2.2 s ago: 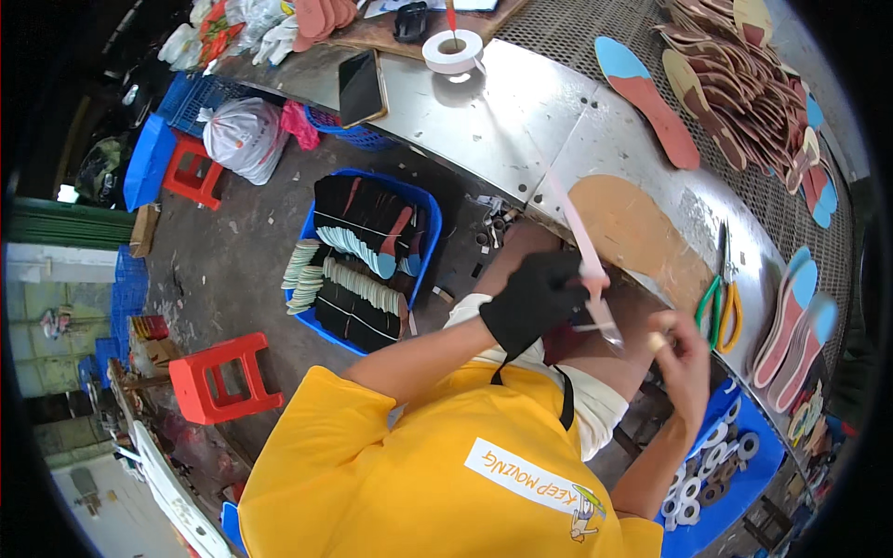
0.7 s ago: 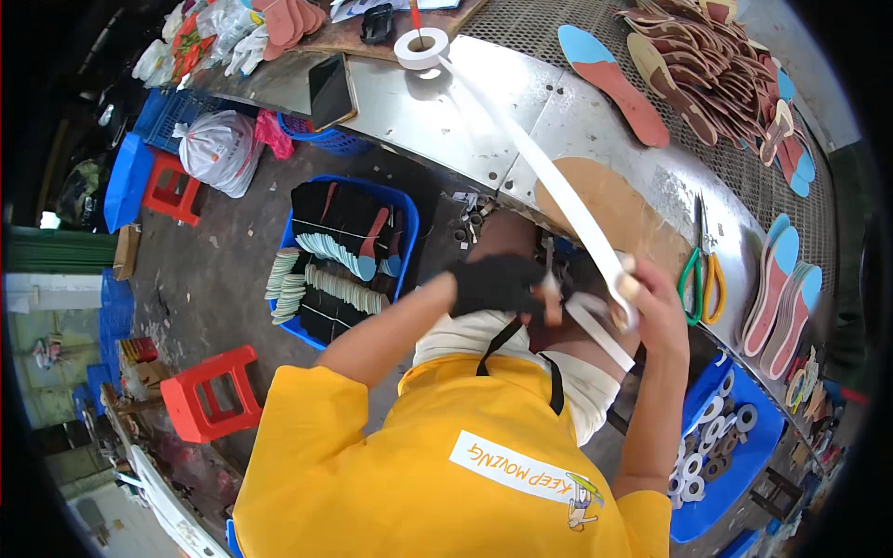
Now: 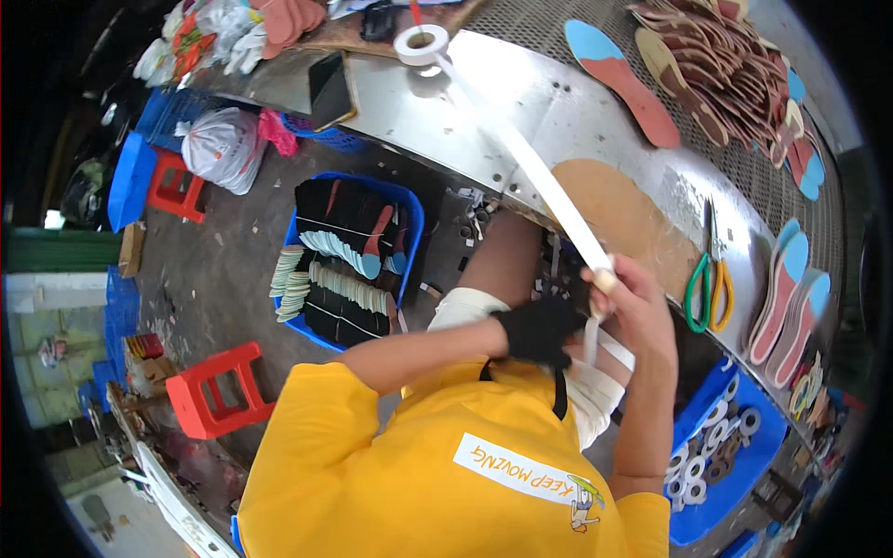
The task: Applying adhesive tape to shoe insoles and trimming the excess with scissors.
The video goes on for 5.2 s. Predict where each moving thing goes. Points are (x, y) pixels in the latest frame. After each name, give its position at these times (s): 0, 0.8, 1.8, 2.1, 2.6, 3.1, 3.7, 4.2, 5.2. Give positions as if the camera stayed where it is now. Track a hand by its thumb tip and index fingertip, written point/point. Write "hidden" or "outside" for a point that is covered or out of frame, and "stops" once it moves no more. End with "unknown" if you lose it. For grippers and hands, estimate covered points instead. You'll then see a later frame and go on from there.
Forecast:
green and yellow scissors: (709, 271) (709, 271) (709, 271) (710, 262) (638, 357) (663, 359) (731, 246) stops
red and blue insole: (622, 81) (622, 81) (622, 81) (622, 81) (622, 81) (622, 81) (618, 78) (604, 111) (643, 191)
pale pink tape strip: (593, 314) (586, 268) (600, 295) (622, 271) (600, 270) (588, 279) (580, 218) (629, 224) (659, 257)
left hand: (571, 363)/(575, 338) (573, 261)/(584, 249) (586, 313)/(592, 291) (605, 298)/(610, 292) (587, 284)/(590, 286) (585, 284)/(585, 289) (582, 204)/(591, 203) (643, 210)/(644, 211) (650, 257)/(671, 241)
right hand: (596, 276)/(583, 277) (586, 286)/(586, 280) (619, 299)/(612, 290) (708, 300)/(725, 285) (617, 386)/(635, 366) (635, 370)/(655, 356) (664, 114)/(672, 111) (669, 172)/(669, 175) (661, 278)/(661, 221)

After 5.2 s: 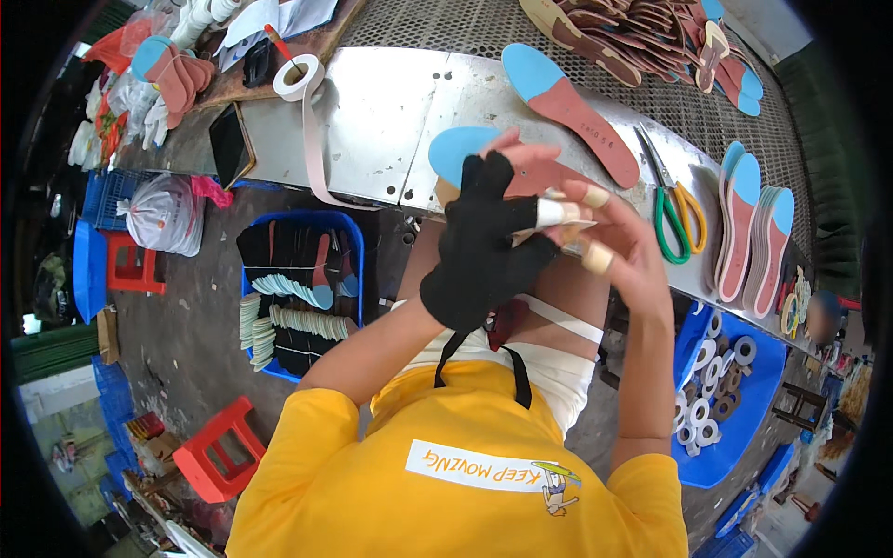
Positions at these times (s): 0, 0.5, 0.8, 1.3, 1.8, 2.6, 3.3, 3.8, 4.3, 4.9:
red and blue insole: (523, 167) (539, 172) (506, 167) (471, 162) (516, 175) (580, 212) (580, 261) (541, 248) (562, 236) (538, 213)
pale pink tape strip: (572, 230) (617, 247) (569, 182) (527, 163) (548, 170) (592, 204) (605, 260) (583, 161) (574, 160) (545, 166)
left hand: (560, 234)/(579, 210) (500, 150)/(507, 122) (497, 170)/(497, 141) (507, 173)/(498, 145) (497, 173)/(519, 153) (562, 197)/(582, 175) (531, 265)/(555, 234) (554, 233)/(553, 219) (555, 198)/(558, 186) (551, 214)/(562, 202)
right hand: (581, 252)/(569, 189) (623, 227)/(617, 220) (577, 176)/(574, 163) (539, 163)/(540, 154) (569, 164)/(566, 158) (609, 219)/(612, 206) (627, 243)/(633, 251) (607, 280)/(604, 276) (571, 256)/(585, 249) (568, 263)/(566, 249)

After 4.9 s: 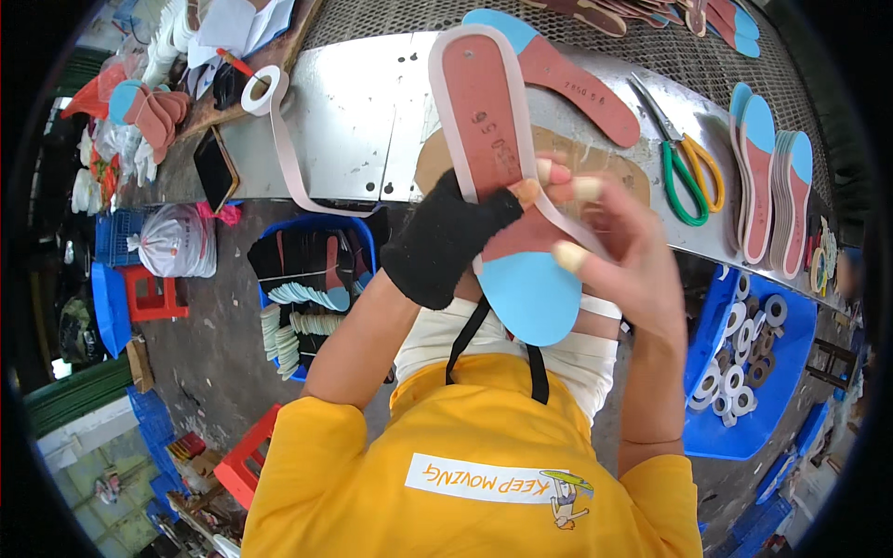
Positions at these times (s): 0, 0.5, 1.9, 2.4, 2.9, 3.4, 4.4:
green and yellow scissors: (678, 149) (678, 149) (582, 325) (593, 305) (682, 194) (724, 185) (724, 185)
red and blue insole: (502, 188) (488, 198) (459, 201) (481, 204) (508, 190) (542, 180) (588, 242)
pale pink tape strip: (522, 133) (486, 133) (403, 129) (451, 137) (502, 123) (567, 121) (627, 207)
left hand: (535, 186)/(551, 170) (494, 173)/(520, 171) (453, 157)/(480, 150) (474, 163)/(516, 156) (521, 173)/(538, 168) (561, 169)/(566, 171) (583, 224)/(576, 227)
right hand: (564, 241)/(560, 225) (591, 254)/(582, 236) (548, 366)/(591, 319) (556, 335)/(593, 300) (680, 218)/(704, 212) (592, 251)/(594, 236) (621, 110)/(623, 113)

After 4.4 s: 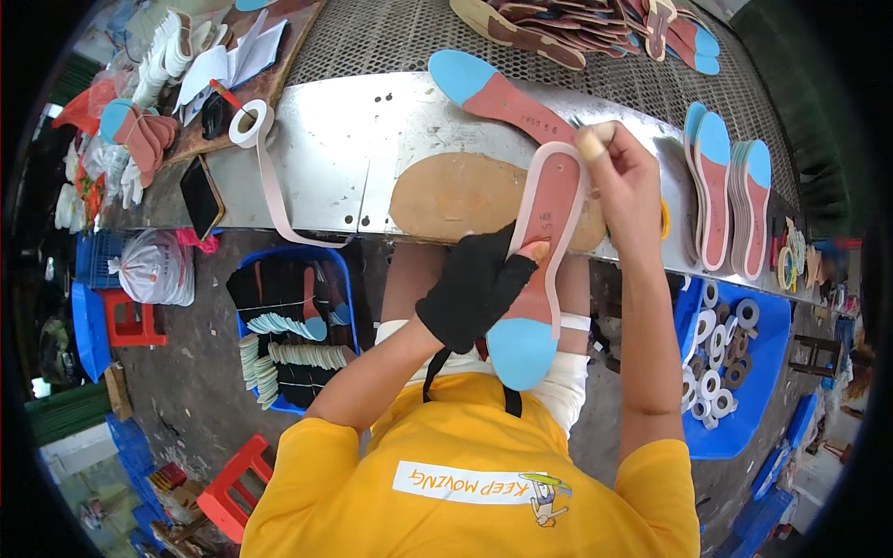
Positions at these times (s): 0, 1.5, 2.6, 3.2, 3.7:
red and blue insole: (541, 262) (550, 215) (716, 172) (706, 177) (706, 177)
red and blue insole: (505, 102) (505, 102) (505, 102) (477, 102) (452, 178)
pale pink tape strip: (569, 230) (545, 219) (707, 185) (700, 197) hidden
pale pink tape strip: hidden hidden (480, 269) (494, 216) (542, 283)
left hand: (539, 247)/(534, 251) (517, 283)/(516, 267) (464, 245)/(488, 200) (490, 240)/(515, 243) (533, 280)/(551, 279)
right hand: (570, 144)/(574, 145) (544, 196)/(604, 129) (720, 199)/(727, 190) (528, 143)/(540, 100) (550, 250)/(532, 247)

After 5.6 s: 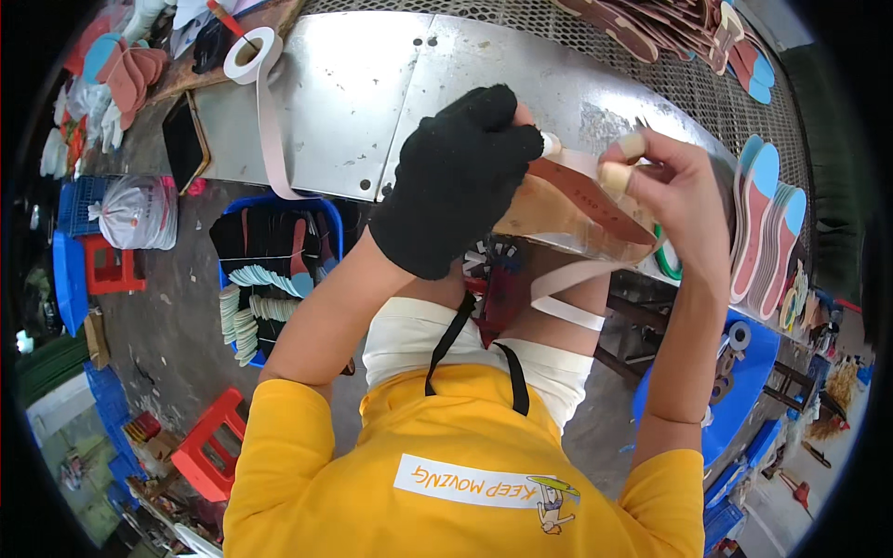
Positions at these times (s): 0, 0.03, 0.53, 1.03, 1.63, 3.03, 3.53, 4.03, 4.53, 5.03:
green and yellow scissors: (663, 244) (663, 244) (663, 244) (663, 244) (663, 244) (663, 244) (663, 244) (678, 204) (622, 330) (648, 291)
red and blue insole: (579, 193) (581, 194) (578, 189) (612, 218) (558, 268) (564, 209) (530, 245) (528, 253) (496, 208) (503, 196)
pale pink tape strip: (579, 162) (580, 162) (587, 182) (626, 218) (651, 241) (588, 141) (544, 163) (503, 153) (461, 128) (477, 123)
left hand: (512, 156)/(550, 139) (512, 154)/(553, 141) (550, 163)/(562, 133) (588, 205)/(605, 189) (550, 275)/(548, 246) (607, 228)/(607, 195) (525, 196)/(555, 186) (516, 189)/(550, 179) (484, 152)/(511, 143) (518, 163)/(541, 156)
right hand: (594, 171)/(591, 161) (603, 179)/(601, 168) (617, 213)/(619, 203) (645, 236)/(652, 228) (718, 273)/(706, 289) (620, 232)/(606, 220) (632, 275)/(619, 255) (682, 238)/(697, 217) (584, 371)/(611, 319) (612, 298)/(644, 288)

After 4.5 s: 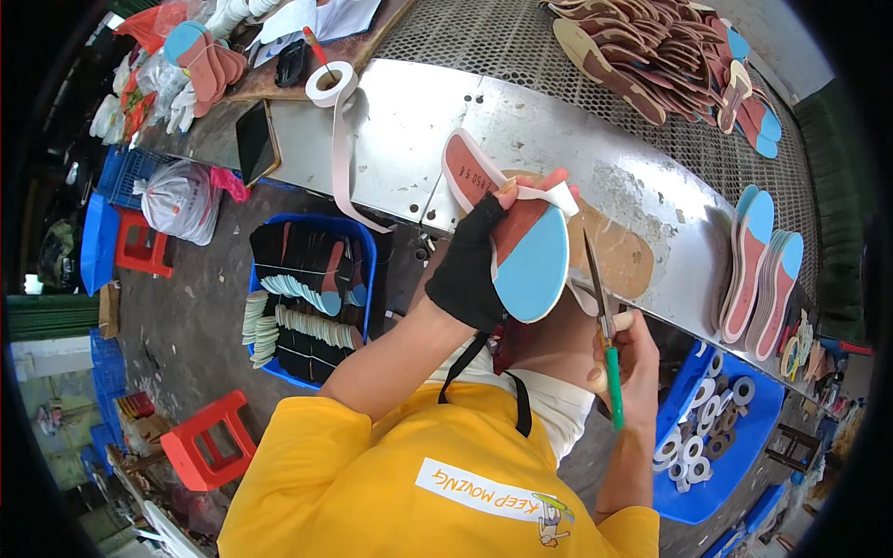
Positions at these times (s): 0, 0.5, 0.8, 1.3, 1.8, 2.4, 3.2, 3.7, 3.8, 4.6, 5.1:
green and yellow scissors: (607, 332) (635, 310) (660, 246) stops
red and blue insole: (511, 226) (517, 223) (540, 230) (608, 240) (586, 297) (584, 337) (586, 265) (611, 248) (612, 250) (573, 280) (752, 263)
pale pink tape strip: (491, 167) (504, 167) (545, 184) (639, 201) (624, 265) (633, 302) (623, 261) (606, 240) (615, 222) (610, 271) (739, 278)
left hand: (506, 187)/(526, 182) (532, 199)/(551, 197) (573, 248)/(570, 225) (584, 248)/(584, 250) (595, 295)/(588, 287) (584, 326)/(612, 325) (572, 287)/(581, 232) (565, 306)/(570, 273) (567, 310)/(573, 274) (569, 282)/(575, 291) (506, 188)/(525, 163)
right hand: (576, 372)/(604, 335) (608, 322)/(637, 316) (623, 266)/(618, 280) (618, 265)/(619, 268) (626, 257)/(632, 276) (675, 213)/(612, 227) (658, 207)/(648, 212) (621, 220)/(661, 168) (595, 238)/(672, 160) (656, 247)/(666, 224) (754, 303)/(762, 299)

